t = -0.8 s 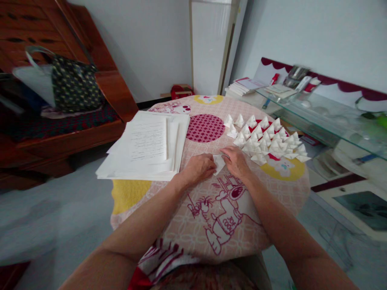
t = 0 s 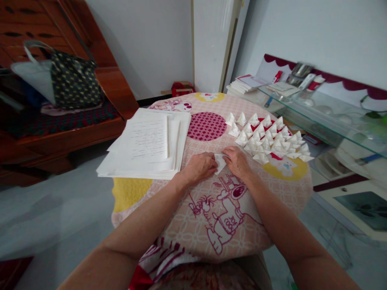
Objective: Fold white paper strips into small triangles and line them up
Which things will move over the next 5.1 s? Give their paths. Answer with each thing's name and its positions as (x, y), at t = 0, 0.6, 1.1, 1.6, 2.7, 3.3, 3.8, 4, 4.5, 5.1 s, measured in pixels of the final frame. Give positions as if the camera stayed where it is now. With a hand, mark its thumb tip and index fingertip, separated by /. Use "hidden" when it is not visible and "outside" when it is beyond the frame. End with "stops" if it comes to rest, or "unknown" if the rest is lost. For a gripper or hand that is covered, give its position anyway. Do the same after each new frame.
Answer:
right hand: (224, 157)/(219, 156) (226, 157)/(222, 158) (231, 158)/(225, 157) (232, 158)/(226, 157) (232, 157)/(226, 158) (232, 158)/(228, 159) (224, 157)/(226, 159) (225, 157)/(226, 160) (227, 158)/(225, 157) (222, 156)/(218, 159)

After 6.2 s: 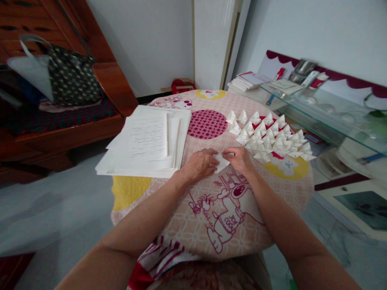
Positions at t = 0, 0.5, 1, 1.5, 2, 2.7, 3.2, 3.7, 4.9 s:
folded white paper: (221, 163) (218, 162) (220, 151) (220, 154) (221, 154) (218, 159) stops
left hand: (214, 168)/(218, 166) (213, 162)/(216, 150) (217, 152)/(215, 144) (213, 144)/(213, 153) (216, 151)/(212, 157) (218, 152)/(213, 159) (218, 155)/(212, 160) (211, 154)/(214, 155) (217, 152)/(211, 158)
right hand: (223, 155)/(220, 156) (223, 155)/(221, 154) (221, 156)/(220, 158) (223, 157)/(223, 158) (223, 158)/(222, 157) (221, 163)/(220, 163) stops

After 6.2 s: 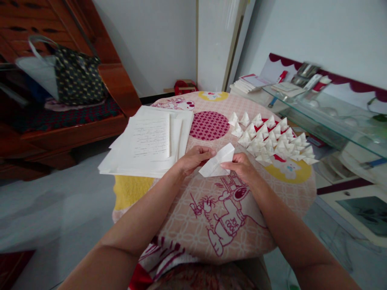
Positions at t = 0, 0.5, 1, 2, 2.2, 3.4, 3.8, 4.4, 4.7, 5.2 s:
folded white paper: (218, 162) (218, 162) (218, 161) (218, 170) (217, 170) (215, 168) (212, 168) (217, 169) (217, 171) (219, 168)
left hand: (219, 153)/(216, 160) (219, 156)/(215, 160) (214, 158)/(215, 158) (214, 163)/(216, 163) (211, 164)/(214, 165) (202, 165)/(203, 170) (193, 163)/(195, 166) (207, 167)/(212, 167) (209, 167)/(214, 169) (210, 166)/(211, 171)
right hand: (220, 166)/(219, 165) (220, 166)/(218, 165) (220, 165)/(220, 165) (224, 164)/(216, 161) (224, 164)/(219, 164) (222, 170)/(222, 174) (219, 176)/(220, 176) (222, 166)/(219, 170) (219, 163)/(219, 164) (229, 163)/(228, 163)

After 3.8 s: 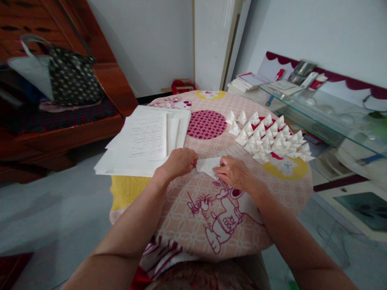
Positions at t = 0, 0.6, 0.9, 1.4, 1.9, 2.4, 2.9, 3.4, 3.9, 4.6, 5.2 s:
folded white paper: (210, 167) (215, 168) (215, 170) (217, 167) (215, 170) (214, 167) (212, 164) (213, 164) (213, 163) (217, 154) (222, 158)
left hand: (190, 162)/(193, 165) (205, 166)/(210, 166) (206, 166)/(212, 168) (208, 165)/(209, 170) (208, 165)/(211, 167) (210, 162)/(210, 160) (201, 163)/(206, 160) (204, 157)/(206, 153) (204, 161)/(208, 155) (208, 158)/(204, 160) (212, 159)/(214, 158)
right hand: (216, 175)/(218, 175) (220, 165)/(217, 169) (217, 162)/(216, 163) (227, 162)/(226, 162) (218, 162)/(217, 162) (217, 163)/(216, 163) (217, 162)/(217, 162) (218, 163)/(217, 163) (217, 163)/(217, 162) (232, 150)/(231, 146) (223, 160)/(223, 159)

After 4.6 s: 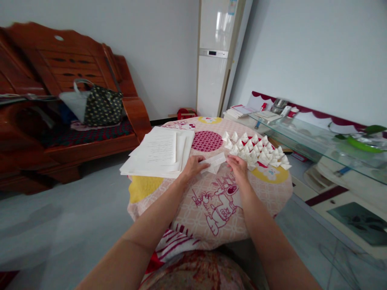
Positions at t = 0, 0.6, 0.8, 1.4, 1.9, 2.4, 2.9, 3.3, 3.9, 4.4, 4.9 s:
folded white paper: (215, 162) (219, 165) (219, 165) (218, 165) (219, 163) (218, 166) (216, 171) stops
left hand: (208, 165)/(204, 167) (211, 166)/(213, 165) (212, 166)/(213, 167) (208, 166)/(209, 168) (203, 161)/(206, 158) (208, 163)/(210, 163) (204, 174)/(212, 174) (207, 175)/(209, 179) (211, 176)/(212, 179) (207, 169)/(206, 172) (207, 170)/(205, 171)
right hand: (227, 159)/(227, 157) (220, 166)/(220, 166) (218, 166)/(219, 167) (222, 164)/(221, 164) (225, 161)/(225, 160) (224, 164)/(223, 163) (224, 176)/(219, 175) (225, 177)/(219, 180) (221, 176)/(218, 180) (223, 172)/(222, 175) (223, 172)/(222, 174)

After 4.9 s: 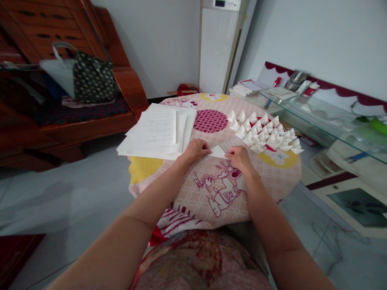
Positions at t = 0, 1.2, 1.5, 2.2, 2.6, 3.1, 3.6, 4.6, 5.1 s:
left hand: (210, 152)/(207, 153) (210, 152)/(207, 153) (209, 152)/(207, 153) (216, 156)/(221, 158) (215, 157)/(221, 157) (214, 155)/(220, 157) (214, 154)/(218, 153) (200, 153)/(210, 148) (211, 152)/(217, 143)
right hand: (227, 155)/(225, 157) (226, 155)/(226, 157) (226, 155)/(226, 156) (227, 149)/(223, 150) (222, 156)/(221, 157) (236, 157)/(233, 158) (222, 156)/(221, 156) (221, 156)/(221, 157) (226, 147)/(226, 148)

